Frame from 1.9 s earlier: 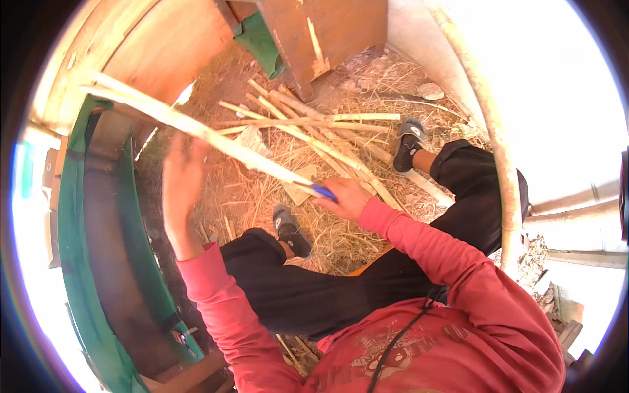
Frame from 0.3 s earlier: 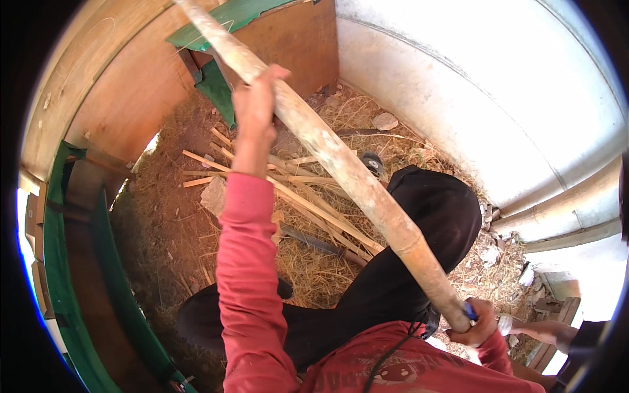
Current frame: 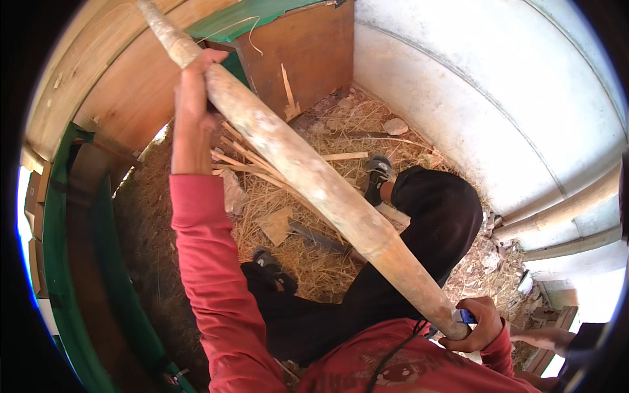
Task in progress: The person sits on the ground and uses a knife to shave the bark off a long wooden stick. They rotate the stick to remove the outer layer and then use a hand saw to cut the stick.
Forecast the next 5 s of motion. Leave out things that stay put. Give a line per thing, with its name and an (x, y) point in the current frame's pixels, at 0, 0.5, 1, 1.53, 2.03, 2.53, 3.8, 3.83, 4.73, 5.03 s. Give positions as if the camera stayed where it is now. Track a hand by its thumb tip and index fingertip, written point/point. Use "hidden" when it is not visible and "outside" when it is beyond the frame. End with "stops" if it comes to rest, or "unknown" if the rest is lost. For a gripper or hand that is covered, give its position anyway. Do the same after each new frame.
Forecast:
long bamboo pole: (285, 152) (195, 198) (218, 198) (232, 223) (274, 266) (285, 233) (269, 262) (265, 258) (303, 192) (306, 182)
blue-handled knife: (464, 316) (397, 341) (341, 290) (402, 332) (413, 318) (470, 271) (322, 289) (314, 286) (276, 201) (374, 164)
left hand: (216, 55)/(218, 60) (116, 78)/(120, 86) (152, 118)/(160, 124) (148, 130)/(151, 137) (132, 145)/(137, 151) (151, 169)/(154, 173) (142, 231)/(149, 231) (142, 228)/(150, 228) (205, 199)/(211, 199) (204, 192)/(210, 194)
right hand: (441, 341)/(457, 318) (376, 357)/(386, 332) (322, 323)/(334, 294) (387, 340)/(394, 318) (411, 322)/(417, 300) (469, 275)/(467, 256) (323, 268)/(313, 234) (316, 266)/(306, 233) (285, 191)/(278, 184) (374, 176)/(379, 150)

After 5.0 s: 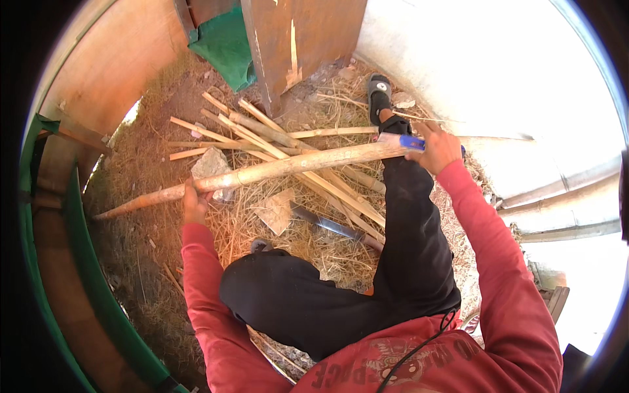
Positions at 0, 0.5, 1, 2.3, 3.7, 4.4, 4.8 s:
long bamboo pole: (319, 159) (317, 148) (316, 182) (362, 146) (397, 164) (414, 154) (418, 151)
blue-handled knife: (410, 142) (426, 135) (408, 167) (498, 133) (449, 193) (443, 225) (426, 239)
left hand: (189, 176)/(195, 177) (170, 191)/(165, 188) (213, 199)/(203, 168) (259, 175)/(264, 161) (300, 191)/(302, 168) (300, 189)/(300, 163) (297, 188)/(297, 165)
right hand: (410, 156)/(416, 127) (421, 146)/(426, 124) (409, 170)/(410, 157) (490, 133)/(493, 114) (440, 208)/(445, 197) (441, 230)/(444, 242) (424, 244)/(427, 249)

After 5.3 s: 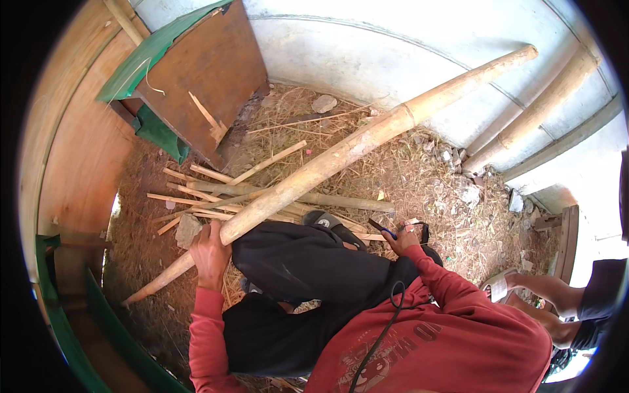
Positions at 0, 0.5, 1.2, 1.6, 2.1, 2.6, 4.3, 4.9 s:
long bamboo pole: (319, 169) (313, 176) (297, 185) (262, 181) (256, 188) (271, 216) (270, 255) (290, 247)
left hand: (223, 233)/(219, 228) (224, 234)/(219, 226) (225, 237)/(221, 226) (201, 250)/(190, 231) (202, 243)/(194, 228) (220, 264)/(213, 243) unknown
right hand: (384, 232)/(397, 242) (393, 232)/(398, 222) (466, 101)/(435, 92) (462, 71)/(448, 56) (445, 50)/(436, 56) (442, 99)/(433, 100) (423, 164)/(430, 175) (421, 159)/(421, 164)

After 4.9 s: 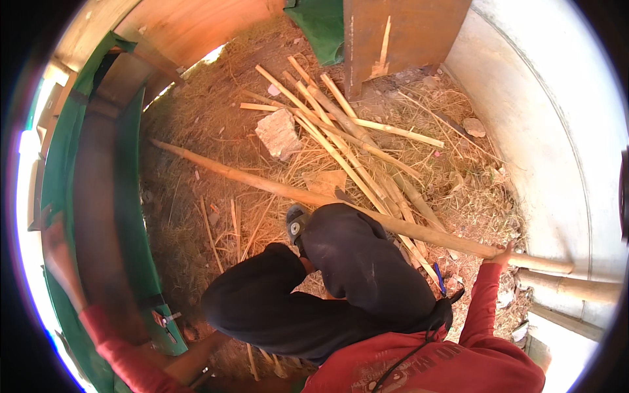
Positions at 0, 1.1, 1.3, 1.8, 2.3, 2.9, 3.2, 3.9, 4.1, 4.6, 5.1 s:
long bamboo pole: (359, 213) (349, 236) (350, 230) (353, 183) (404, 177) (396, 197) (397, 207) (403, 208) (408, 203) (394, 214) (398, 216)
orange plastic stool: hidden (384, 256) (384, 256) (384, 256) (384, 256) (384, 256) (384, 256) (423, 248) (431, 282) (425, 280) (371, 262)
right hand: (513, 245)/(508, 248) (531, 263)/(528, 264) (540, 264)/(534, 267) (551, 241)/(543, 238) (534, 213)/(526, 213) (511, 242)/(504, 235) (435, 322)/(431, 319) (403, 320)/(403, 313) (406, 339)/(407, 332) (376, 331)/(379, 327) (334, 326)/(339, 324)

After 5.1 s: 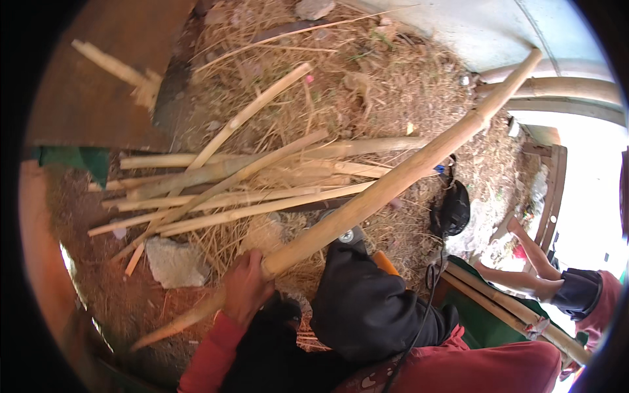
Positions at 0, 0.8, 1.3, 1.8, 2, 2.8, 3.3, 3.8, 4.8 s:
long bamboo pole: (359, 208) (341, 251) (372, 278) (396, 234) (379, 208) (388, 198) (378, 231) (377, 229) (381, 218)
orange plastic stool: (385, 264) (348, 336) stops
short grey-green bamboo pole: (270, 160) (270, 160) (270, 160) (270, 160) (270, 160) (270, 160) (281, 161) (301, 140) (414, 196)
pair of split bamboo strips: hidden hidden hidden hidden hidden (329, 236) (329, 236) (329, 236) (471, 249)
left hand: (270, 272)/(261, 259) (261, 306)/(238, 284) (294, 318)/(274, 300) (285, 306)/(273, 284) (284, 300)/(270, 282) (285, 304)/(268, 296) (287, 306)/(270, 298) (287, 305)/(273, 297) (283, 302)/(270, 293)
right hand: (414, 313)/(412, 303) (449, 186)/(448, 176) (497, 194)/(491, 188) (476, 189)/(469, 176) (507, 220)/(515, 210) (369, 191)/(365, 171) (336, 147)/(344, 131) (346, 116)/(347, 101) (355, 206)/(347, 183)

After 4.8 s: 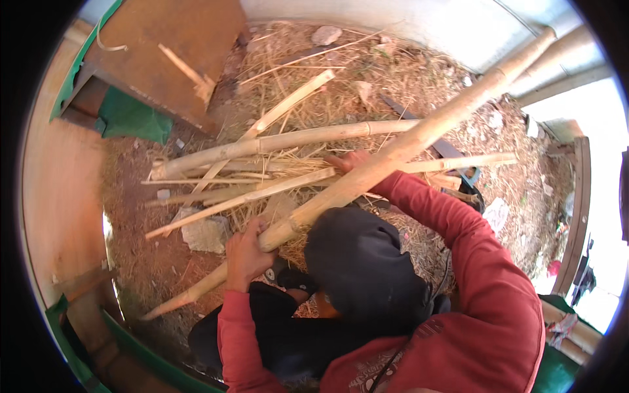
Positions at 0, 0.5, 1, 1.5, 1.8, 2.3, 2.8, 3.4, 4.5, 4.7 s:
long bamboo pole: (364, 177) (366, 158) (364, 166) (370, 157) (372, 151) (375, 163) (379, 167) (370, 164) (367, 146) (352, 155)
hand saw with teal handle: (444, 148) (444, 148) (444, 148) (444, 148) (444, 148) (445, 147) (444, 146) (486, 126) (504, 282) (399, 255)
pair of split bamboo strips: (418, 166) (512, 180) (537, 171) stops
bunch of thin bamboo strips: (282, 166) (282, 166) (368, 189) (452, 180) (511, 201) stops
left hand: (274, 244)/(262, 228) (272, 245)/(259, 230) (274, 243)/(263, 228) (281, 243)/(260, 229) (280, 241)/(261, 228) (271, 246)/(262, 232) (274, 246)/(263, 232) (273, 244)/(263, 230) (273, 228)/(267, 211) (259, 241)/(256, 221)
right hand: (347, 174)/(341, 155) (549, 194)/(553, 172) (373, 195)/(373, 176) (513, 193)/(515, 184) (537, 169)/(539, 160) (460, 180)/(465, 169) (451, 173)/(470, 165) (505, 137)/(512, 137) (488, 331)/(488, 295) (427, 316)/(444, 281)

